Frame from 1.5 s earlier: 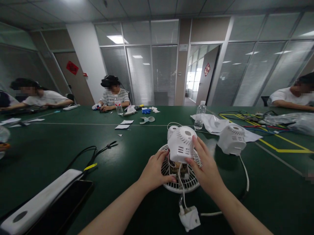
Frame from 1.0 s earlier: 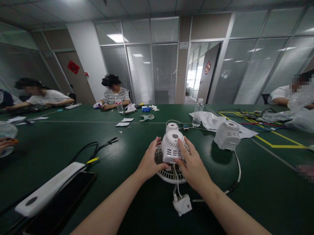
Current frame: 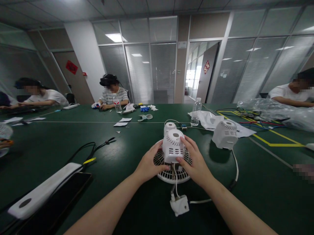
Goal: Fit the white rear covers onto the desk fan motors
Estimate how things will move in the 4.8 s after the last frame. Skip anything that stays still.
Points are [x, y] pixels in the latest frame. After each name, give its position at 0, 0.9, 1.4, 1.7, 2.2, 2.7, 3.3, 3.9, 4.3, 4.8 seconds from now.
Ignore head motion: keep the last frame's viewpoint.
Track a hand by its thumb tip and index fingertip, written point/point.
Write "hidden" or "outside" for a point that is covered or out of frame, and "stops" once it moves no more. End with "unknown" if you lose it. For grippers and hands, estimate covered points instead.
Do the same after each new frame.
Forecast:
left hand: [168, 167]/[163, 140] [170, 167]/[163, 141] [170, 167]/[162, 140] [169, 166]/[162, 141] [170, 167]/[161, 141] [173, 166]/[168, 140] [174, 167]/[163, 137] stops
right hand: [179, 156]/[180, 137] [176, 162]/[183, 136] [176, 161]/[182, 137] [176, 162]/[182, 137] [177, 167]/[182, 142] unknown

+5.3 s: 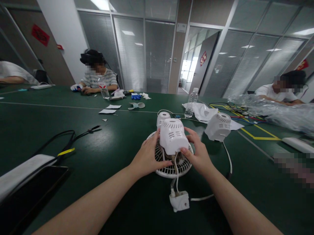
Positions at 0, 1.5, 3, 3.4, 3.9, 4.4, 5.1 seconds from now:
white vented motor cover: [173, 136] [174, 139] [171, 138] [174, 136] [175, 137] [172, 142] [171, 142]
right hand: [180, 147]/[184, 128] [176, 152]/[185, 126] [171, 155]/[181, 126] [176, 150]/[184, 126] [179, 150]/[184, 126] [175, 161]/[183, 126] [175, 161]/[177, 130]

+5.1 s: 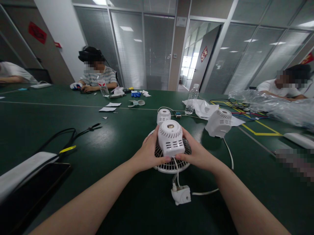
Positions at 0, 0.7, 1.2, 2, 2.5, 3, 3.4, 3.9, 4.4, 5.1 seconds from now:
left hand: [170, 159]/[158, 124] [168, 152]/[156, 124] [169, 153]/[159, 124] [166, 152]/[159, 124] [166, 153]/[159, 124] [167, 154]/[160, 124] [168, 157]/[158, 125] [168, 155]/[158, 125] [168, 151]/[160, 126] [169, 152]/[159, 124]
right hand: [175, 156]/[177, 126] [177, 149]/[180, 126] [179, 148]/[177, 129] [178, 150]/[177, 129] [176, 152]/[177, 130] [178, 151]/[176, 132] [178, 153]/[177, 132] [179, 151]/[185, 125] [180, 150]/[182, 128] [181, 149]/[180, 129]

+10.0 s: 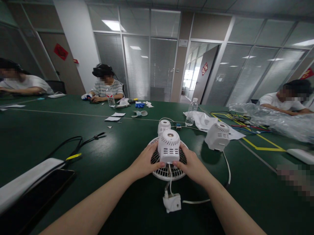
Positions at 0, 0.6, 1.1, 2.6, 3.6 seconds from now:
white vented motor cover: [169, 146] [169, 146] [168, 147] [266, 175] [266, 163]
desk fan motor with white round grille: [169, 160] [169, 161] [167, 160] [251, 186] [249, 184]
left hand: [165, 163]/[163, 141] [165, 164]/[162, 141] [150, 142]/[151, 138] [151, 150]/[152, 144] [151, 149]/[152, 144]
right hand: [173, 161]/[175, 142] [173, 162]/[175, 142] [173, 168]/[176, 142] [288, 196]/[291, 170] [262, 159]/[269, 145]

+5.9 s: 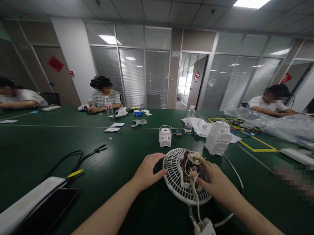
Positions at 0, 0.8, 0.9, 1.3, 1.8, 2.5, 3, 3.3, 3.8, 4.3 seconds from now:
white vented motor cover: [165, 137] [165, 137] [164, 135] [177, 131] [192, 134] [173, 150] [172, 151] [171, 151] stops
desk fan motor with white round grille: [188, 176] [169, 165] [170, 165] [170, 165] [171, 165] stops
left hand: [167, 169]/[166, 156] [165, 171]/[161, 149] [166, 172]/[162, 149] [168, 173]/[165, 151] [168, 172]/[166, 152] [168, 171]/[163, 156] [168, 171]/[161, 147] [165, 164]/[162, 147] stops
right hand: [195, 176]/[196, 162] [165, 136]/[166, 132] [165, 135]/[166, 132] [178, 134]/[183, 126] [199, 143]/[203, 132] [181, 157]/[182, 139] [180, 159]/[181, 140] [180, 159]/[179, 140] [176, 159]/[181, 139] [177, 158]/[180, 139]

